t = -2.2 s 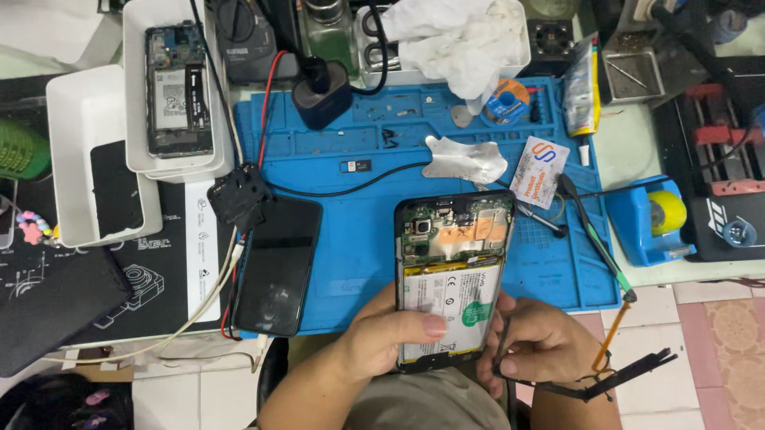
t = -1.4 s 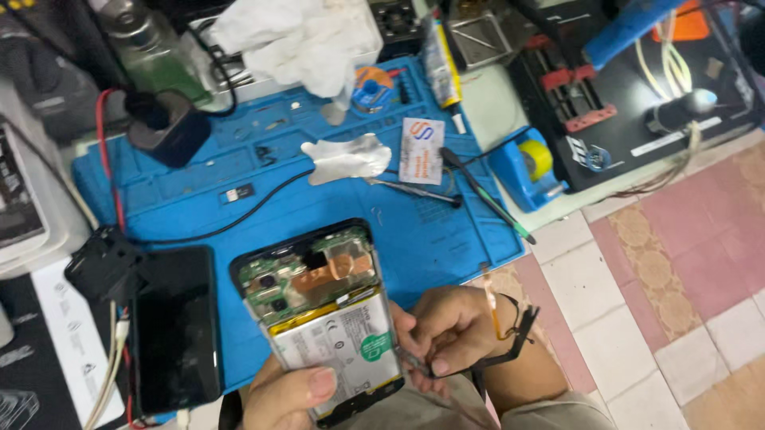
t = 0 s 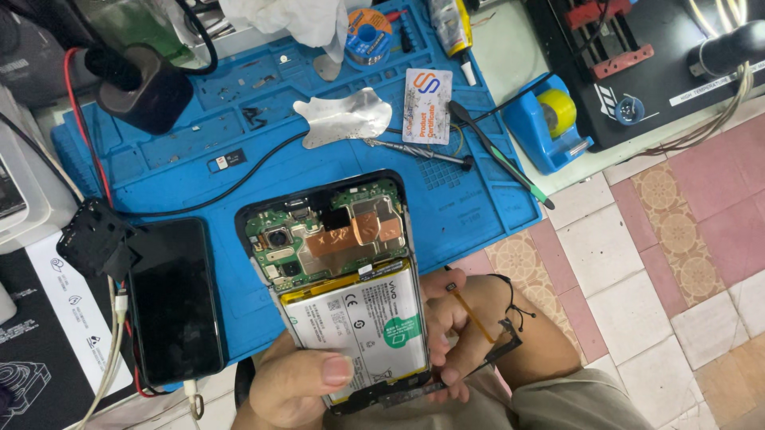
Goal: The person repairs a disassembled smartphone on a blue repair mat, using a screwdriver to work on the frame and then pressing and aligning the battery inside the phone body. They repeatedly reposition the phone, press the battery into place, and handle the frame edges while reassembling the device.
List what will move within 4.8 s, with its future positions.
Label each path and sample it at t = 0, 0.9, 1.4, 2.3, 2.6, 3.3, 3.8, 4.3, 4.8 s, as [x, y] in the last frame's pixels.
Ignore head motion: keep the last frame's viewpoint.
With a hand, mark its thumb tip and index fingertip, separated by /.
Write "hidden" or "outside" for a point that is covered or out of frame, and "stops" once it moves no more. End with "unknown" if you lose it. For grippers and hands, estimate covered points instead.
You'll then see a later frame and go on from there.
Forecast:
opened smartphone with exposed battery: [343, 294] [370, 186] [352, 151] [361, 246] [380, 249] [392, 257] [395, 262] [395, 272] [392, 273]
black plastic phone frame with orange flex cable: [486, 357] outside outside outside stops
left hand: [328, 361]/[382, 281] [363, 182]/[368, 150] [381, 187]/[395, 168] [346, 304]/[407, 233] [373, 314]/[405, 240] [387, 321]/[410, 248] [382, 320]/[422, 236] [375, 326]/[426, 253] [366, 323]/[427, 259]
right hand: [451, 378]/[441, 366] [131, 191]/[131, 182] outside [392, 242]/[402, 197] [397, 265]/[406, 237] [398, 267]/[396, 257] [443, 202]/[442, 164] [445, 182]/[426, 185] [437, 185]/[422, 181]

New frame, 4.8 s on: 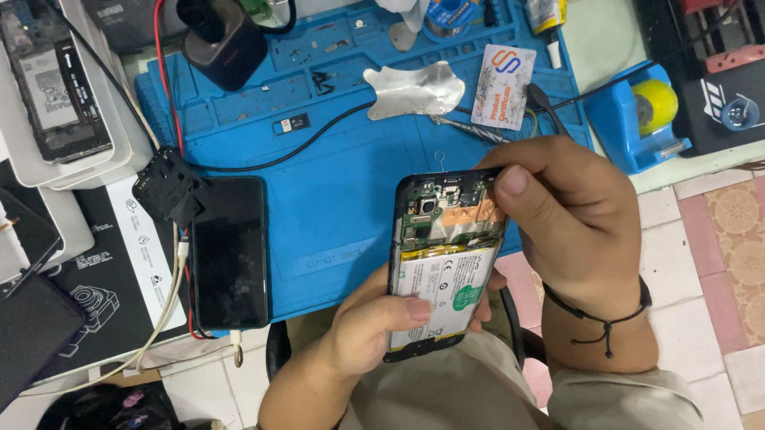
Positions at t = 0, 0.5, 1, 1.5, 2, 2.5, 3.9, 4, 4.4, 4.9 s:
opened smartphone with exposed battery: [445, 263] [437, 264] [432, 263] [432, 262] [431, 263] [431, 263] [437, 259] [442, 252] [465, 253] [465, 254]
left hand: [413, 309]/[480, 253] [405, 308]/[468, 240] [408, 295]/[461, 237] [405, 287]/[456, 234] [390, 278]/[457, 236] [390, 274]/[457, 238] [420, 291]/[454, 233] [441, 298]/[446, 228] [468, 312]/[445, 222] [470, 317]/[452, 228]
right hand: [509, 178]/[491, 171] [502, 179]/[483, 180] [490, 193]/[486, 163] [487, 191]/[491, 166] [486, 199]/[496, 171] [485, 198]/[495, 172] [493, 193]/[496, 175] [501, 191]/[501, 175] [524, 193]/[520, 173] [509, 191]/[509, 169]

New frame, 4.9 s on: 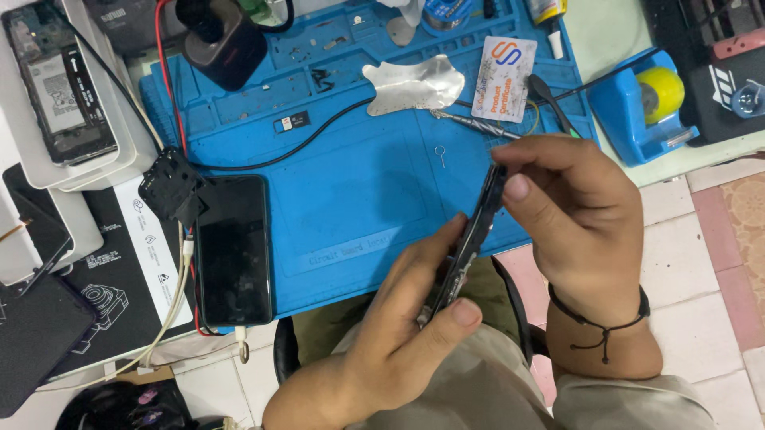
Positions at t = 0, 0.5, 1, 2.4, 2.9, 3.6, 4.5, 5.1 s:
opened smartphone with exposed battery: [466, 248] [427, 273] [423, 275] [440, 289] [430, 293] [430, 283] [405, 276] [406, 274]
left hand: [471, 311]/[453, 222] [355, 271]/[465, 243] [351, 280]/[458, 245] [406, 349]/[464, 274] [388, 340]/[456, 272] [390, 322]/[452, 261] [335, 266]/[453, 253] [349, 282]/[450, 252]
right hand: [510, 183]/[510, 161] [508, 237]/[503, 170] [504, 249]/[502, 190] [495, 274]/[521, 197] [493, 275]/[504, 207] [499, 259]/[497, 212] [480, 276]/[474, 228] [471, 266]/[470, 224]

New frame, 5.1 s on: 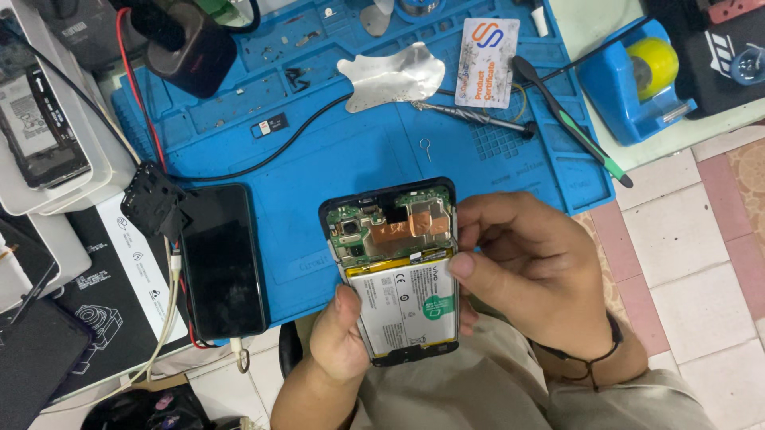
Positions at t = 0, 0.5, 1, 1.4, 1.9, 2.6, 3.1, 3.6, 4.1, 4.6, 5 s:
opened smartphone with exposed battery: [396, 275] [408, 283] [418, 286] [394, 254] [402, 255] [419, 252] [441, 239] [449, 240] [458, 245] [459, 237] [450, 239]
left hand: [335, 289]/[441, 248] [349, 299]/[447, 254] [365, 302]/[453, 258] [330, 251]/[432, 229] [350, 268]/[433, 225] [383, 279]/[437, 230] [441, 300]/[423, 214] [471, 301]/[435, 205] [479, 323]/[431, 204] [474, 314]/[428, 200] [466, 315]/[417, 203]
right hand: [463, 262]/[459, 218] [470, 262]/[471, 239] [479, 268]/[476, 241] [495, 200]/[465, 148] [482, 192]/[463, 158] [478, 196]/[475, 151] [493, 204]/[494, 156] [486, 199]/[482, 139] [481, 200]/[478, 144] [484, 192]/[473, 140] [473, 199]/[461, 141]

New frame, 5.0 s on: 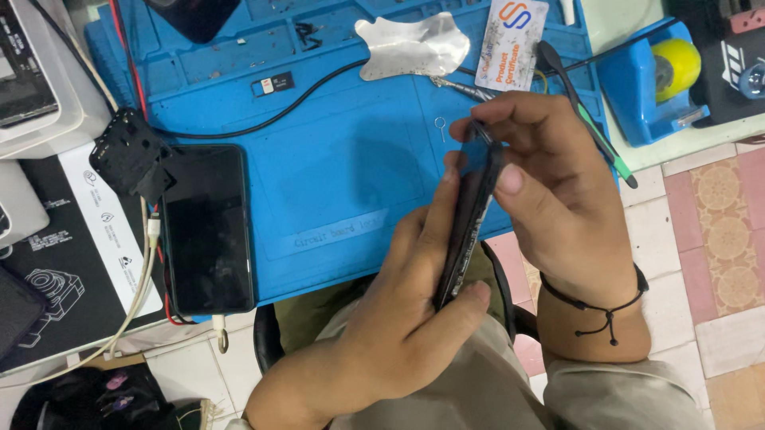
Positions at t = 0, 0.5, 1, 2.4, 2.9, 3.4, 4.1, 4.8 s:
opened smartphone with exposed battery: [469, 220] [379, 162] [362, 169] [483, 231] stops
left hand: [476, 298]/[435, 180] [452, 251]/[360, 135] [468, 249]/[373, 163] [484, 316]/[444, 190] [491, 319]/[451, 187] [493, 324]/[457, 191] [493, 321]/[460, 192] [490, 318]/[457, 188]
right hand: [504, 177]/[488, 119] [505, 273]/[465, 218] [456, 336]/[422, 263] [491, 286]/[507, 168] [491, 281]/[533, 158] [496, 290]/[523, 164] [498, 291]/[508, 167] [495, 291]/[511, 169]

